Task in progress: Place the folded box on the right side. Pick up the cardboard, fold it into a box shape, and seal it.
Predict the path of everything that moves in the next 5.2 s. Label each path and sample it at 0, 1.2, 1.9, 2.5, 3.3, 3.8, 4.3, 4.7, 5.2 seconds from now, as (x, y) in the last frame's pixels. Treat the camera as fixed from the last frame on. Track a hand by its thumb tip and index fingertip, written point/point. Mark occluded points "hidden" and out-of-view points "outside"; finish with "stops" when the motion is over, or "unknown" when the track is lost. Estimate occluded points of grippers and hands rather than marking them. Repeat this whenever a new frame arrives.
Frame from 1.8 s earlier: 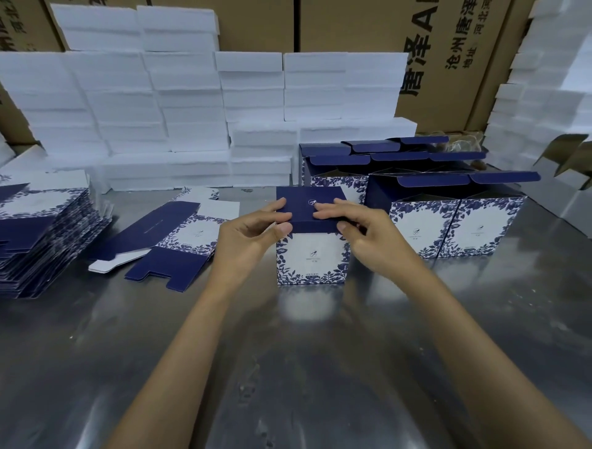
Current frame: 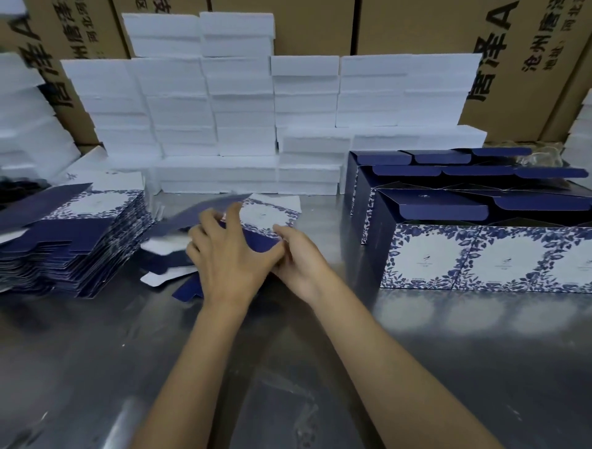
navy floral cardboard box: (239, 225) (278, 232) (284, 269) (282, 240) (298, 239) (293, 239) stops
left hand: (285, 239)/(237, 205) (258, 245)/(235, 227) (228, 228)/(241, 239) (232, 226)/(217, 230) (296, 269)/(284, 213) (283, 244)/(273, 217) stops
right hand: (275, 229)/(263, 228) (353, 216)/(319, 225) (335, 235)/(323, 243) (337, 235)/(327, 232) (317, 266)/(316, 221) (303, 263)/(317, 245) (314, 275)/(334, 280) (312, 260)/(335, 269) (318, 231)/(323, 219)

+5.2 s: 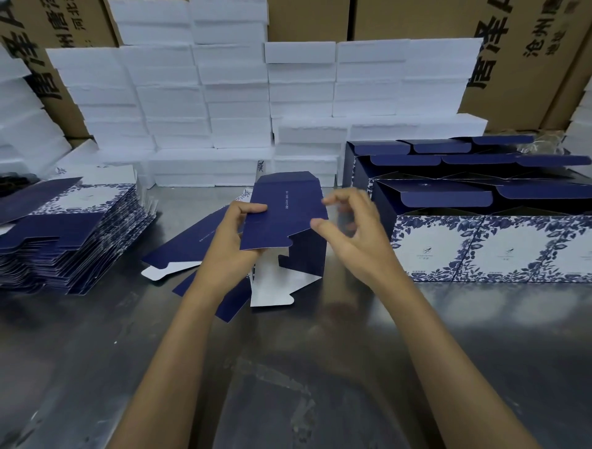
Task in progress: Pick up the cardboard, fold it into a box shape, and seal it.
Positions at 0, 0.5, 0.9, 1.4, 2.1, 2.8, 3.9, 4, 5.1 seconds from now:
navy floral cardboard box: (285, 231) (291, 233) (289, 233) (289, 230) (303, 225) (306, 231) (302, 228) (302, 227) (301, 215)
left hand: (276, 240)/(266, 206) (288, 228)/(288, 210) (279, 227)/(283, 213) (264, 223)/(271, 201) (335, 273)/(343, 289) (298, 234)/(298, 211) (301, 256)/(290, 229) (305, 253)/(290, 217) (272, 200)/(280, 197)
right hand: (313, 222)/(319, 210) (298, 234)/(296, 215) (294, 228)/(290, 215) (311, 231)/(325, 194) (310, 225)/(314, 198) (314, 234)/(312, 216) (337, 260)/(324, 214) (322, 266)/(317, 218) (336, 210)/(330, 211)

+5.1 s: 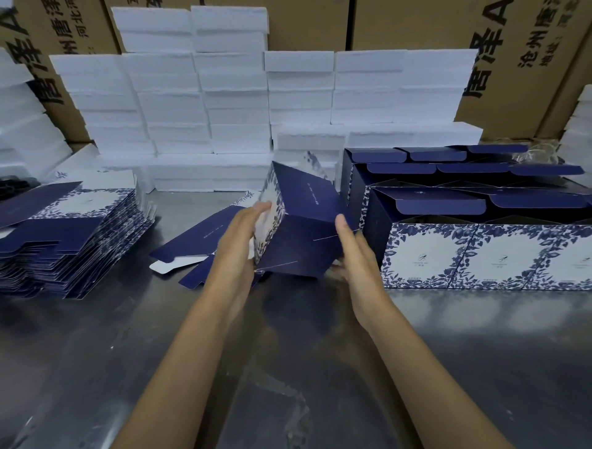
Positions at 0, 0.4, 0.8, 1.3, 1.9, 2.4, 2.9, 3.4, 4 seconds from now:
navy floral cardboard box: (298, 222) (299, 241) (305, 245) (308, 243) (318, 245) (300, 252) (296, 257) stops
left hand: (270, 207)/(277, 204) (261, 196)/(262, 195) (275, 213)/(268, 224) (279, 209)/(263, 235) (285, 209)/(270, 223) (276, 206)/(280, 208) (260, 214)/(272, 209) (256, 217)/(270, 208) (260, 217)/(250, 190)
right hand: (333, 218)/(326, 218) (341, 205)/(333, 202) (321, 229)/(346, 189) (333, 230)/(344, 191) (340, 232)/(351, 190) (332, 207)/(330, 194) (319, 229)/(353, 238) (322, 219)/(346, 232) (322, 199)/(325, 198)

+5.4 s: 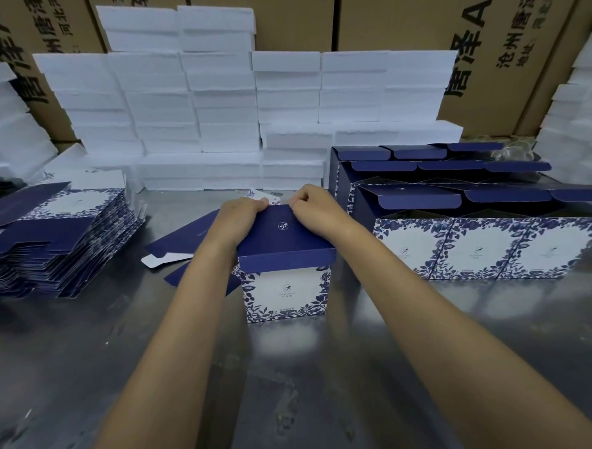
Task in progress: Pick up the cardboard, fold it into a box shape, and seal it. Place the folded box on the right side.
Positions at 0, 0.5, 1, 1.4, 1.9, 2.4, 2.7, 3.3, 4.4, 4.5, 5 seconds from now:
navy floral cardboard box: (286, 263) (286, 265) (293, 267) (293, 268) (296, 262) (359, 106) (485, 86) (467, 124) (462, 114) stops
navy floral cardboard box: (192, 243) (192, 243) (192, 243) (192, 243) (192, 243) (192, 243) (192, 243) (192, 243) (192, 243) (232, 237) (245, 243)
left hand: (268, 200)/(270, 211) (261, 200)/(266, 215) (292, 247)/(287, 242) (280, 265)/(282, 247) (272, 257)/(279, 241) (333, 79)/(342, 55) (469, 61)/(472, 47) (456, 107)/(463, 95) (236, 213)/(225, 205) (213, 233)/(191, 230) (203, 245)/(195, 248)
right hand: (299, 203)/(296, 208) (302, 199)/(298, 201) (294, 260)/(289, 245) (301, 263)/(295, 247) (329, 259)/(324, 237) (408, 91)/(404, 61) (529, 55)/(529, 29) (487, 112)/(490, 93) (290, 194)/(285, 175) (281, 240)/(280, 236) (280, 253)/(289, 242)

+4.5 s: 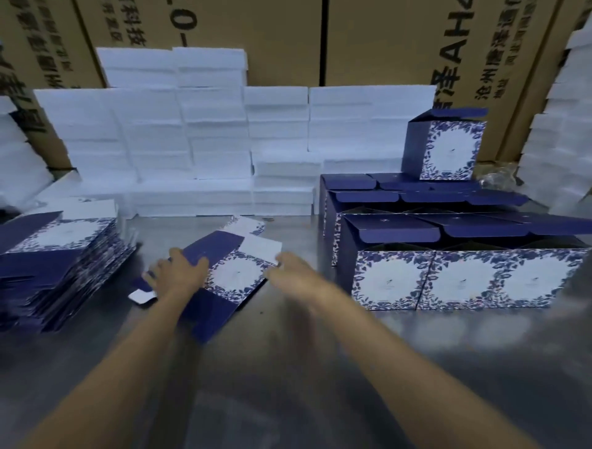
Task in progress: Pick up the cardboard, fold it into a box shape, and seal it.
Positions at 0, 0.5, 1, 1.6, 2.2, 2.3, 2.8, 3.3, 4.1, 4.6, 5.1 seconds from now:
navy floral cardboard box: (217, 272) (227, 277) (245, 251) (254, 271) (255, 274) (253, 273) (250, 291) (244, 286) (259, 287) stops
left hand: (202, 262)/(181, 259) (192, 274)/(184, 277) (192, 242)/(187, 236) (252, 261)/(214, 238) (221, 257)/(226, 265) (215, 256)/(221, 260) (202, 250)/(217, 265) (209, 255)/(210, 257) (271, 280)/(261, 238) (263, 276)/(253, 242) (275, 281)/(257, 242)
right hand: (268, 271)/(268, 266) (268, 284)/(278, 271) (293, 261)/(295, 261) (306, 273)/(286, 269) (313, 268)/(304, 261) (312, 267)/(303, 262) (314, 268)/(305, 262) (320, 255)/(310, 251) (288, 294)/(295, 242) (293, 306)/(313, 305) (296, 303)/(319, 312)

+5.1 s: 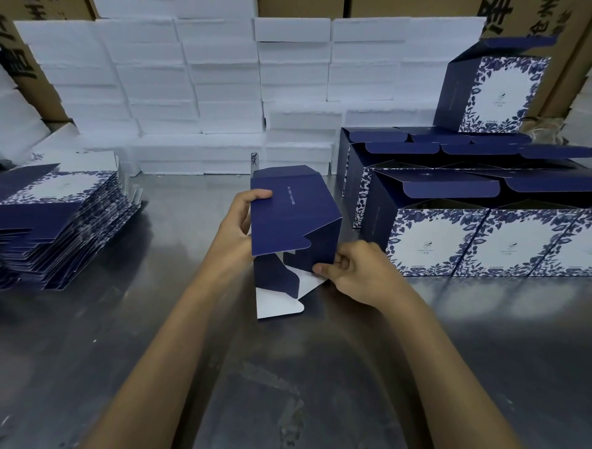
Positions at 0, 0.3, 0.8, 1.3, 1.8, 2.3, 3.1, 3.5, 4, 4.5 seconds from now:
navy floral cardboard box: (292, 235) (292, 235) (289, 236) (290, 235) (290, 232) (293, 230) (275, 217) (279, 204) (282, 216) (289, 221)
left hand: (295, 240)/(274, 196) (285, 236)/(272, 194) (286, 240)/(271, 194) (285, 266)/(266, 180) (287, 232)/(282, 207) (279, 227)/(280, 211) (240, 210)/(237, 194) (263, 245)/(259, 240) (235, 246)/(240, 265) (280, 224)/(275, 190)
right hand: (315, 266)/(341, 275) (315, 258)/(343, 269) (321, 231)/(351, 249) (300, 234)/(304, 206) (297, 233)/(298, 210) (301, 224)/(299, 205) (314, 221)/(315, 219) (320, 209)/(308, 187) (300, 227)/(301, 199) (334, 247)/(309, 203)

